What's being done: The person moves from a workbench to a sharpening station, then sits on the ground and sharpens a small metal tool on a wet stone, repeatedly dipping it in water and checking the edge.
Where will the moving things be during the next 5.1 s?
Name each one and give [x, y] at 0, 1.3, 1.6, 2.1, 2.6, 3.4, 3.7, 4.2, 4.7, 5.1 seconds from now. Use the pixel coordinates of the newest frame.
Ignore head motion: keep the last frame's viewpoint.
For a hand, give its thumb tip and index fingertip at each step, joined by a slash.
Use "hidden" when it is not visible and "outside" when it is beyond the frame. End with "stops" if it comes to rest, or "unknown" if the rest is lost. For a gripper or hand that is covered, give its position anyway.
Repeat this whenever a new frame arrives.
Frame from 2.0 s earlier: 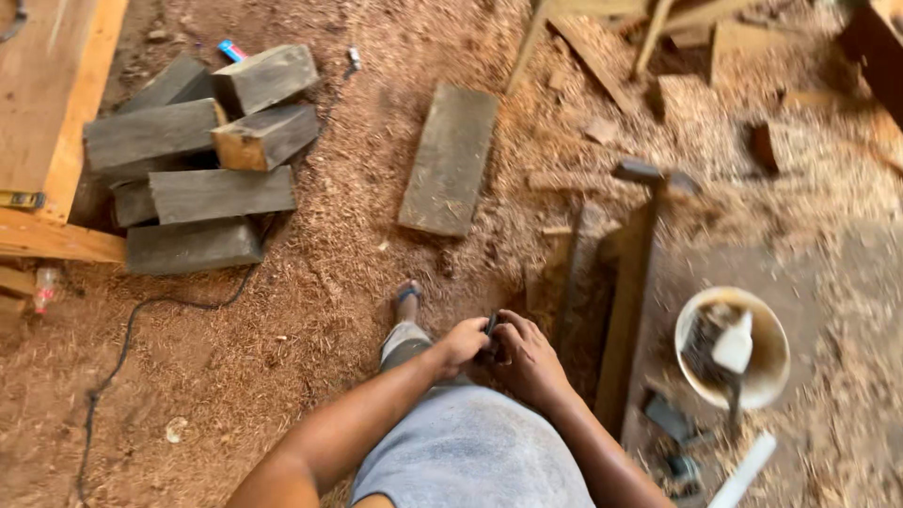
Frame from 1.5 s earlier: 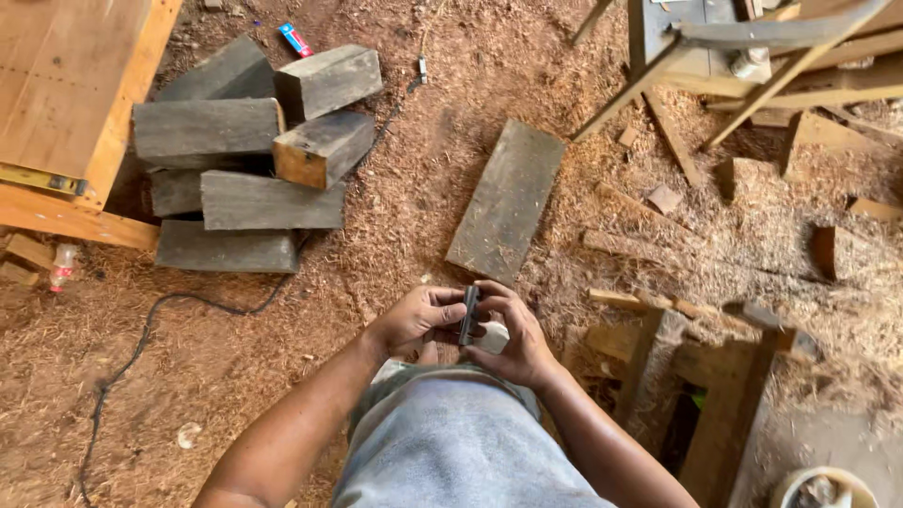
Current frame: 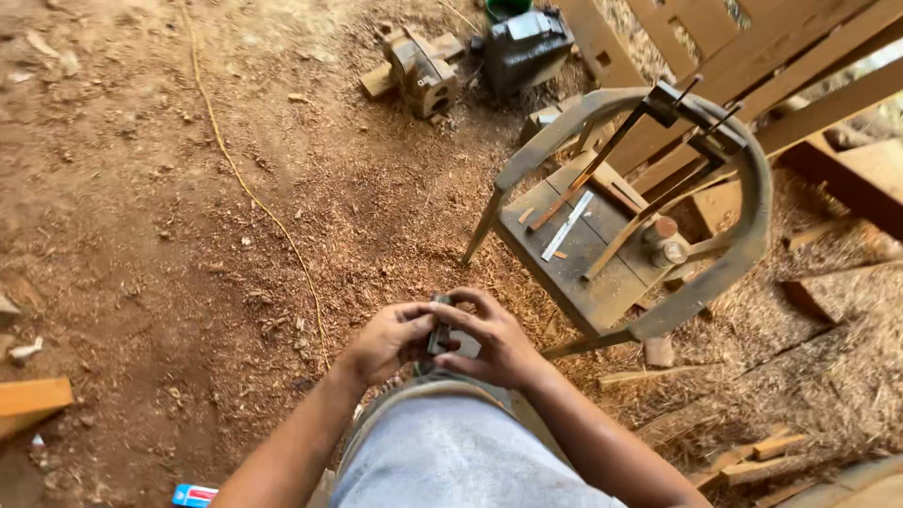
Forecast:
slotted metal planer blades: [439, 325] outside outside outside outside [563, 7] outside [587, 25] [587, 30] [559, 24]
green whetstone: [528, 25] [528, 25] [528, 25] [528, 25] [528, 25] [525, 27] [531, 24] [557, 77] [570, 104] [570, 105]
left hand: [429, 314]/[445, 312] outside outside outside outside [530, 26]/[540, 18] [530, 22]/[537, 16] [569, 74]/[581, 70] [572, 94]/[580, 100] [547, 32]/[551, 32]
right hand: [442, 364]/[432, 307] outside outside outside outside [551, 6]/[571, 7] outside [577, 22]/[598, 27] [578, 27]/[601, 32] [551, 21]/[576, 24]

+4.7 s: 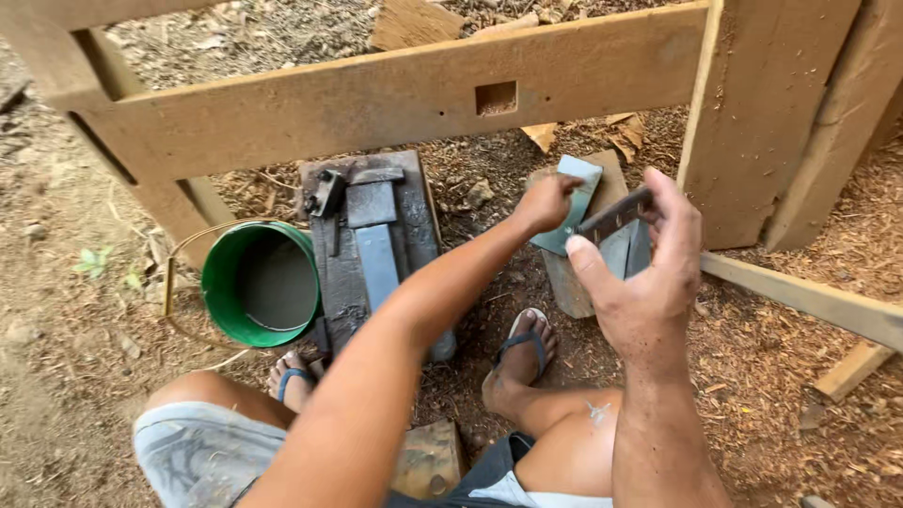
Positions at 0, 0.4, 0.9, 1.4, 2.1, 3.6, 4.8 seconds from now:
slotted metal planer blades: [614, 217] [476, 259] [402, 314] [426, 255] [438, 241] [437, 248] [425, 256]
flat gray whetstone: [380, 271] [380, 271] [380, 271] [380, 271] [380, 271] [392, 287] [385, 280]
left hand: [553, 195]/[572, 180] [387, 220]/[387, 205] [382, 216]/[382, 210] [381, 210]/[379, 205] [381, 235]/[379, 250] [389, 293]/[367, 283] [411, 290]/[357, 255]
right hand: [577, 241]/[653, 174] [459, 282]/[491, 202] [392, 341]/[393, 273] [409, 286]/[429, 216] [415, 269]/[449, 197] [417, 280]/[446, 204] [404, 287]/[434, 208]

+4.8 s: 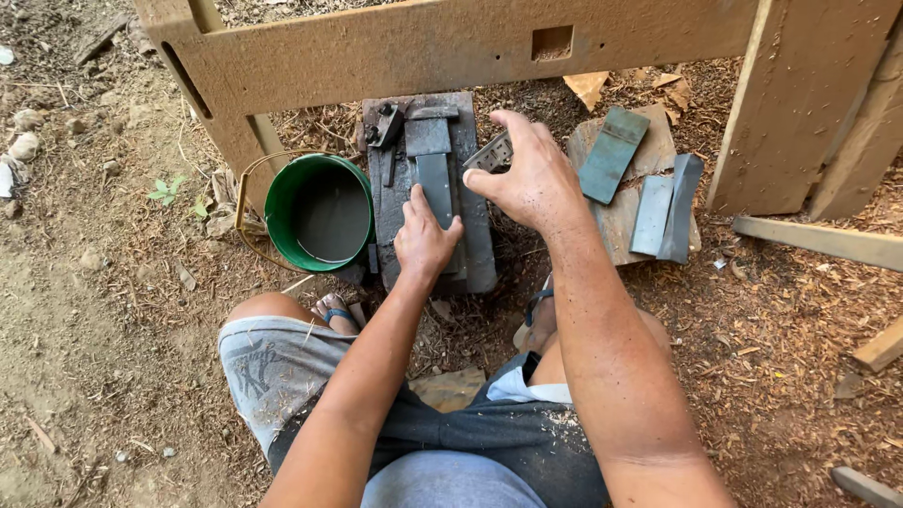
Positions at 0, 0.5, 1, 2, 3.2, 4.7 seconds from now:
slotted metal planer blades: [490, 154] [481, 153] [478, 152] [491, 150] [523, 97] [576, 83]
curved dark gray whetstone: [681, 207] [681, 207] [681, 207] [681, 207] [681, 207] [417, 163]
left hand: [460, 219]/[412, 182] [460, 220]/[411, 186] [461, 215]/[408, 179] [428, 145]/[433, 142] [620, 225]/[613, 194] [440, 215]/[412, 184]
right hand: [469, 181]/[501, 109] [461, 181]/[492, 110] [459, 180]/[488, 108] [471, 177]/[505, 108] [487, 125]/[557, 53] [546, 105]/[598, 53]

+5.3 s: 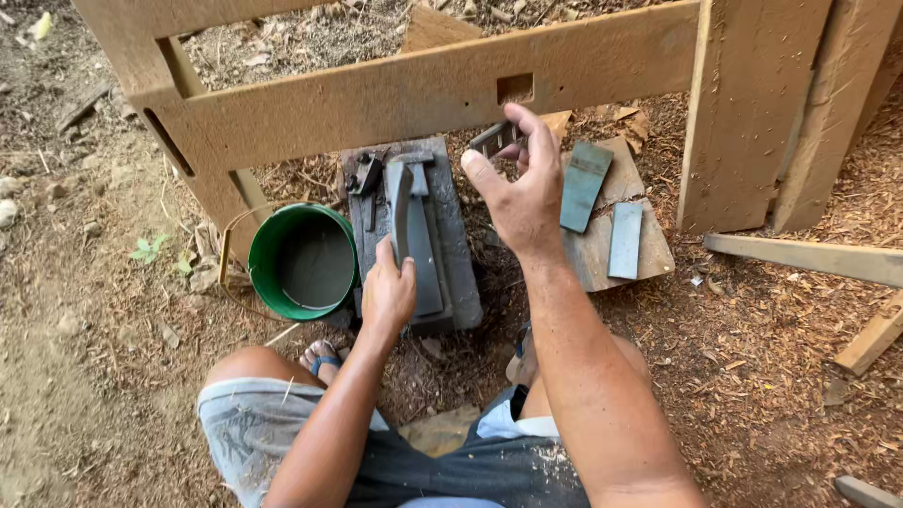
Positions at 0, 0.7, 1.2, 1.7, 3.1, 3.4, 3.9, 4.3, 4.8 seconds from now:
slotted metal planer blades: [492, 140] [502, 139] [515, 147] [517, 150] [474, 144] [464, 149] [475, 156] [467, 179] [404, 219]
curved dark gray whetstone: [399, 214] [396, 207] [404, 211] [397, 206] [585, 195] stops
black blade holder with bolts: [365, 175] [365, 175] [365, 175] [365, 175] [369, 165] [365, 173] [360, 216] [354, 227] [355, 232]
left hand: [408, 258]/[388, 234] [403, 252]/[383, 231] [410, 255]/[388, 230] [407, 258]/[385, 235] [375, 176]/[369, 140] [366, 175]/[362, 151] [359, 208]/[364, 183] [361, 222]/[365, 206] [366, 234]/[360, 204]
right hand: [470, 155]/[507, 106] [481, 159]/[518, 108] [492, 167]/[532, 115] [492, 172]/[535, 119] [449, 168]/[493, 108] [473, 144]/[462, 127] [504, 126]/[447, 147] [482, 152]/[460, 156] [385, 215]/[400, 211]

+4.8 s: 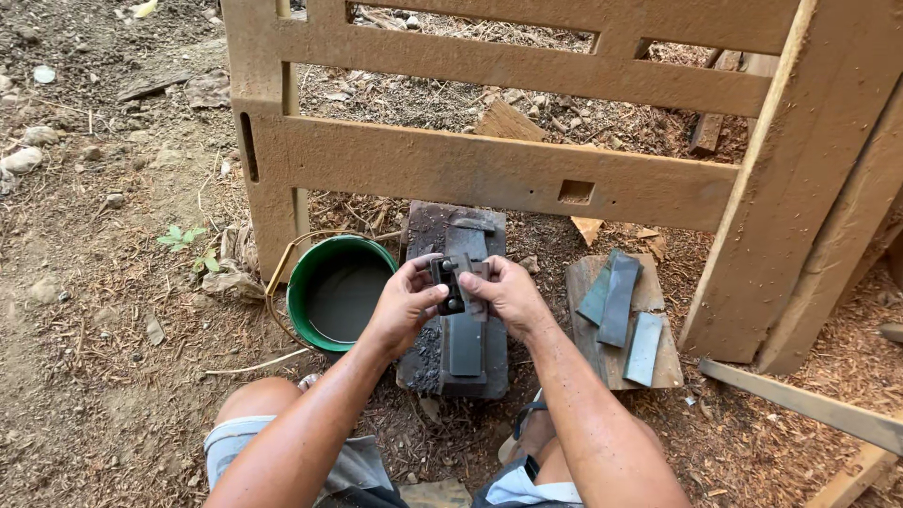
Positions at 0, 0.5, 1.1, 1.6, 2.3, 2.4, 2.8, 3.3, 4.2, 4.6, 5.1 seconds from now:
slotted metal planer blades: [478, 282] [470, 282] [474, 287] [480, 280] [481, 286] [481, 287] [472, 284] [468, 297] [468, 294] [475, 286] [509, 275]
black blade holder with bolts: [446, 285] [447, 280] [454, 282] [457, 281] [463, 285] [463, 285] [462, 290] [457, 301] [441, 281] [446, 278] [463, 286]
left hand: [445, 288]/[441, 258] [447, 286]/[443, 256] [449, 285]/[448, 251] [447, 282]/[449, 251] [451, 285]/[447, 251] [452, 286]/[450, 255] [457, 287]/[452, 251] [466, 300]/[458, 267] [446, 275]/[439, 249] [447, 270]/[440, 245] [458, 281]/[462, 253]
right hand: [465, 274]/[474, 274] [466, 272]/[465, 272] [470, 277]/[471, 276] [485, 277]/[479, 250] [481, 285]/[482, 261] [483, 285]/[483, 262] [475, 278]/[483, 262] [472, 285]/[479, 279] [459, 302]/[462, 295] [464, 289]/[469, 287] [479, 281]/[484, 276]

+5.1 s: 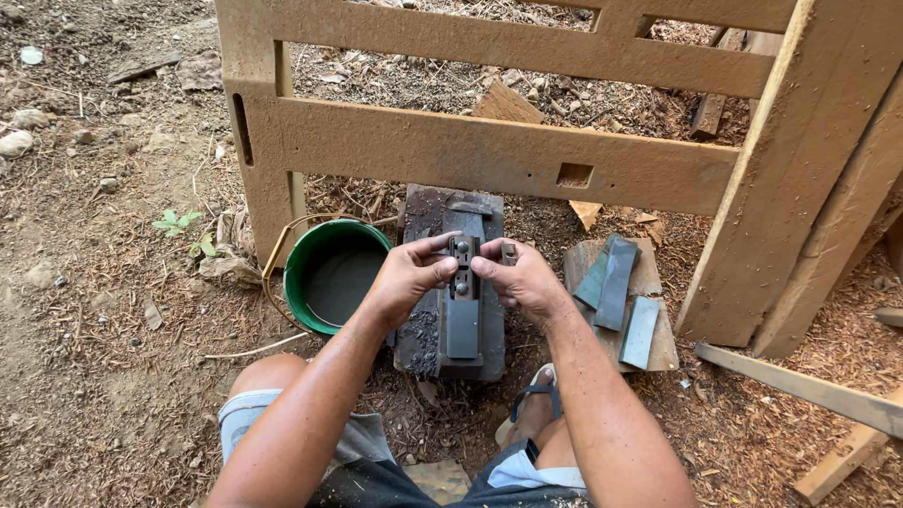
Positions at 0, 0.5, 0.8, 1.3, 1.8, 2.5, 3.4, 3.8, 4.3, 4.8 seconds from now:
slotted metal planer blades: [508, 257] [504, 268] [485, 267] [485, 273] [479, 272] [463, 276] [465, 273] [467, 276] [465, 267] [465, 268]
right hand: [478, 263]/[482, 259] [500, 244]/[491, 232] [485, 259]/[482, 236] [484, 260]/[481, 240] [481, 257]/[482, 237] [462, 316]/[454, 235] [453, 312]/[456, 233] [455, 318]/[459, 240] [461, 316]/[477, 224] [460, 306]/[461, 230]

